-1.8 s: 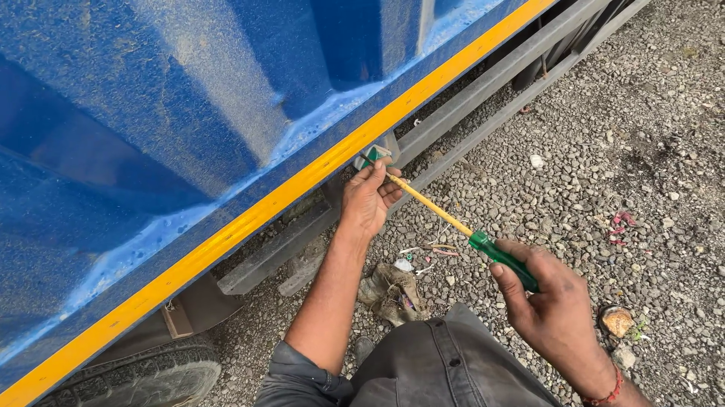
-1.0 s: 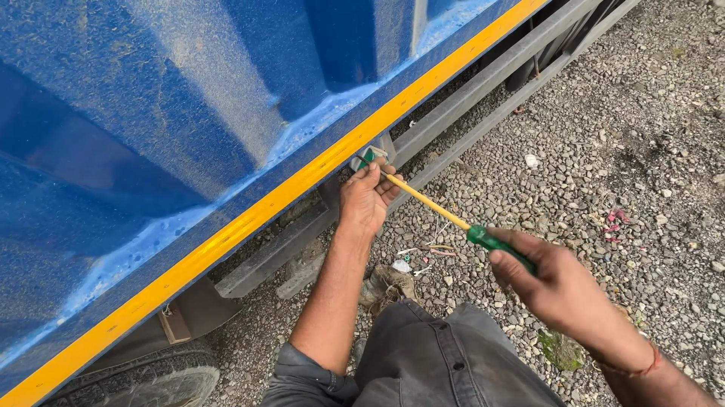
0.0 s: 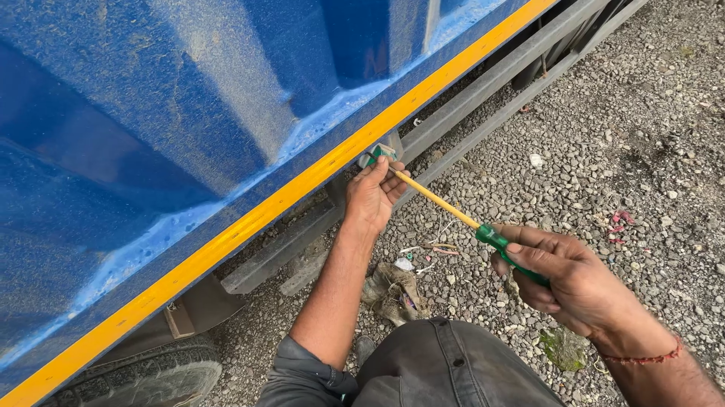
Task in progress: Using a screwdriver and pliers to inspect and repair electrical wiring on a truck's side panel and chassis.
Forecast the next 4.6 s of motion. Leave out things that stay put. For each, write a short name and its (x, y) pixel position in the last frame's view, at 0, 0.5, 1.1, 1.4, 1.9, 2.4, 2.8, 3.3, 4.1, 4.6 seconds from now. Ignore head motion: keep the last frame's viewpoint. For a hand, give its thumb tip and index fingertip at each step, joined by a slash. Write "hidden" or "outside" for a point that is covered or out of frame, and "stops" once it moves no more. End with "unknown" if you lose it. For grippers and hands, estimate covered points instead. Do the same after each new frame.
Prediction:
right hand: (516, 248)/(489, 234) (514, 250)/(489, 233) (499, 250)/(483, 227) (492, 251)/(476, 211) (507, 238)/(485, 212) (503, 243)/(485, 216) (510, 239)/(496, 217) (525, 240)/(500, 221) (505, 232)/(496, 211) (500, 234)/(488, 212)

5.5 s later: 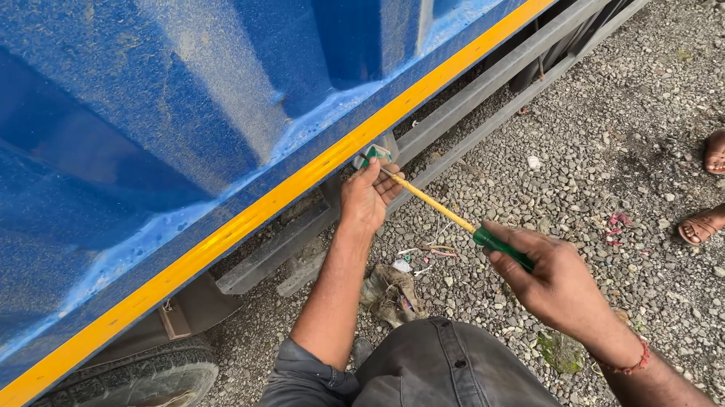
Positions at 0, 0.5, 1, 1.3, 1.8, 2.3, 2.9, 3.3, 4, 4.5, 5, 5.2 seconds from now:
yellow screwdriver with green handle: (455, 218) (459, 213) (456, 214) (452, 215) (460, 197) (457, 221) (442, 254) (467, 245) (421, 179) (383, 275) (353, 261) (358, 227)
dirty green marker light: (376, 156) (375, 152) (375, 149) (374, 151) (371, 157) (357, 164) (333, 177) (360, 187) (359, 198) (366, 181) stops
left hand: (373, 159)/(386, 161) (374, 156)/(389, 158) (369, 157)/(385, 155) (370, 156)/(386, 155) (353, 166)/(350, 150) (336, 170)/(338, 158) (305, 199)/(307, 197) (344, 205)/(338, 203) (354, 216)/(348, 200) (375, 262)/(379, 259) (370, 249)/(369, 246) (379, 212)/(364, 205)
right hand: (489, 259)/(482, 228) (492, 248)/(481, 215) (490, 251)/(474, 217) (489, 253)/(473, 218) (496, 222)/(490, 203) (471, 270)/(463, 257) (476, 308)/(465, 292) (481, 298)/(476, 283) (409, 200)/(393, 207) (392, 298)/(394, 305) (414, 193)/(406, 191) (406, 132)/(395, 127)

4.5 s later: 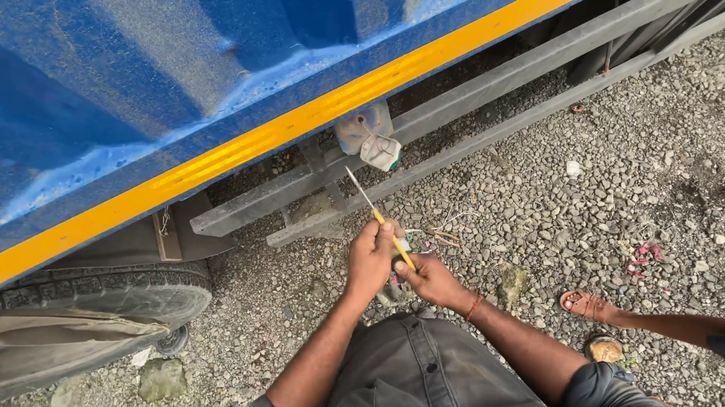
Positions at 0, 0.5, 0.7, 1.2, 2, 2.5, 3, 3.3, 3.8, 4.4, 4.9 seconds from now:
yellow screwdriver with green handle: (394, 241) (367, 221) (377, 187) (392, 166) (398, 145) (405, 121) (406, 127) (402, 127) (400, 130) (391, 130) (388, 129)
dirty green marker light: (381, 153) (381, 153) (381, 153) (406, 119) (367, 114) stops
left hand: (389, 226)/(394, 224) (386, 213)/(385, 209) (402, 177)/(389, 166) (421, 145)/(380, 153) (406, 122)/(401, 119) (409, 114)/(403, 92) (409, 118)/(399, 104) (402, 119)/(395, 109) (404, 116)/(395, 106) (394, 96)/(397, 102) (391, 96)/(392, 98)
right hand: (399, 264)/(400, 271) (444, 163)/(436, 159) (449, 94)/(438, 87) (392, 99)/(375, 93) (407, 99)/(397, 98) (420, 99)/(405, 88) (417, 99)/(416, 94) (421, 96)/(425, 91) (417, 101)/(412, 98) (420, 96)/(415, 94) (404, 99)/(402, 96)

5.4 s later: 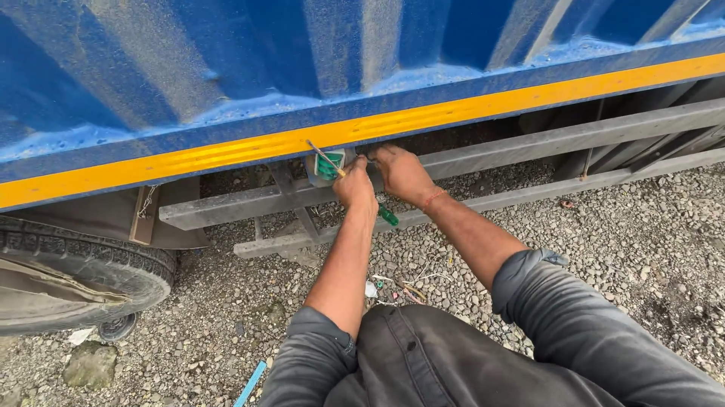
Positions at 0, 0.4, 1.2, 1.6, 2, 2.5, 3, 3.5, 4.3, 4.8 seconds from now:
yellow screwdriver with green handle: (353, 184) (354, 185) (354, 187) (353, 186) (355, 186) (353, 189) (353, 185) (352, 189) (332, 197) (336, 208)
dirty green marker light: (330, 165) (330, 165) (330, 165) (330, 165) (330, 165) (330, 165) (330, 165) (330, 165) (345, 167) (341, 190)
left hand: (362, 157)/(363, 159) (362, 158)/(363, 158) (365, 158)/(364, 158) (366, 159)/(363, 159) (365, 159)/(364, 160) (365, 161)/(363, 161) (363, 159)/(364, 164) (364, 164)/(366, 166) (356, 175)/(313, 172) (364, 197)/(339, 188)
right hand: (379, 164)/(375, 154) (378, 167)/(377, 159) (371, 170)/(378, 176) (382, 178)/(381, 172) (372, 161)/(373, 174) (378, 172)/(386, 170) (385, 155)/(391, 163) (382, 156)/(374, 156) (380, 149)/(379, 151) (386, 148)/(384, 147)

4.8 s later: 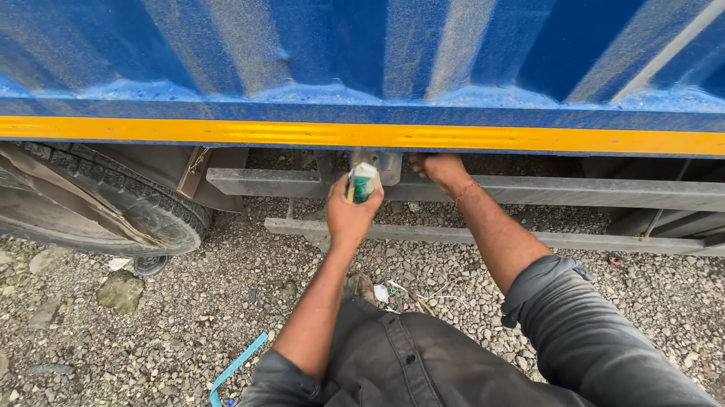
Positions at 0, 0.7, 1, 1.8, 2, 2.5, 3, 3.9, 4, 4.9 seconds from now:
yellow screwdriver with green handle: (350, 198) (316, 277) (281, 294) (291, 347) (314, 371) (298, 382) (299, 378) (341, 280) (335, 283) (316, 287)
dirty green marker light: (362, 183) (344, 241) (319, 261) (274, 294) (274, 294) (274, 294) (274, 294) (274, 294) (274, 294) hidden
worn cloth tool bag: (360, 288) (360, 288) (360, 288) (360, 288) (360, 288) (360, 288) (360, 288) (341, 285) (341, 287) (334, 289)
left hand: (378, 194)/(357, 180) (309, 270)/(340, 236) (296, 283)/(298, 255) (305, 351)/(305, 353) (328, 373)/(321, 375) (309, 376)/(300, 385) (312, 368)/(310, 374) (350, 284)/(347, 280) (339, 285)/(338, 285) (323, 289)/(321, 292)
right hand: (414, 152)/(412, 151) (417, 157)/(414, 152) (447, 200)/(448, 193) (418, 327)/(424, 330) (405, 323)/(412, 323) (392, 325)/(398, 327) (384, 368)/(385, 369) (351, 282)/(345, 276) (356, 284)/(349, 281) (360, 294)/(359, 291)

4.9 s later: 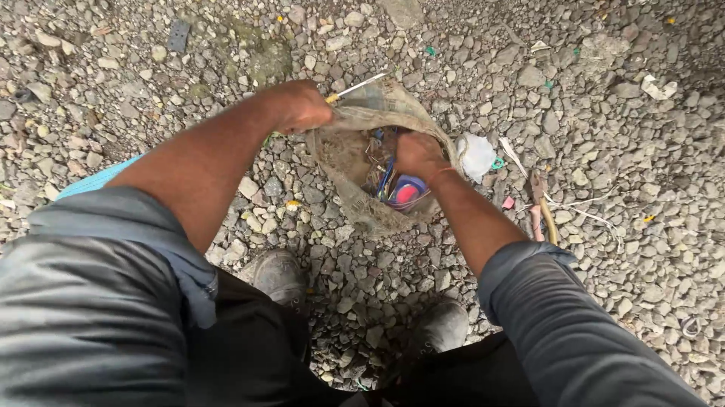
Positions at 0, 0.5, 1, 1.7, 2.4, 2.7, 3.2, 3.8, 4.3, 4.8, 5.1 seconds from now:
yellow screwdriver with green handle: (312, 107) (316, 112) (314, 102) (415, 131) (386, 82) (383, 63) (376, 52) outside (391, 56) (394, 71) (385, 67)
worn cloth tool bag: (379, 156) (386, 160) (379, 161) (404, 195) stops
small white plastic bag: (477, 156) (477, 156) (477, 156) (466, 154) (505, 34) (490, 26) (452, 66) outside hidden hidden hidden
clean green and white marker light: hidden hidden hidden hidden (475, 8) (465, 10) (440, 77) (435, 64) (437, 35) (449, 38) (442, 34)
left hand: (330, 123)/(321, 125) (331, 128)/(321, 130) (329, 117)/(316, 111) (475, 137)/(448, 144) (445, 7)/(443, 18) (434, 21)/(445, 12) outside outside (477, 51)/outside (463, 23)/outside (447, 25)/outside
right hand: (400, 159)/(398, 151) (395, 162)/(393, 159) (394, 150)/(399, 143) (465, 168)/(478, 161) (485, 68)/(480, 62) (498, 40)/outside (516, 18)/(445, 48) (483, 26)/(438, 34) outside (452, 47)/(468, 18) (520, 9)/(518, 6)

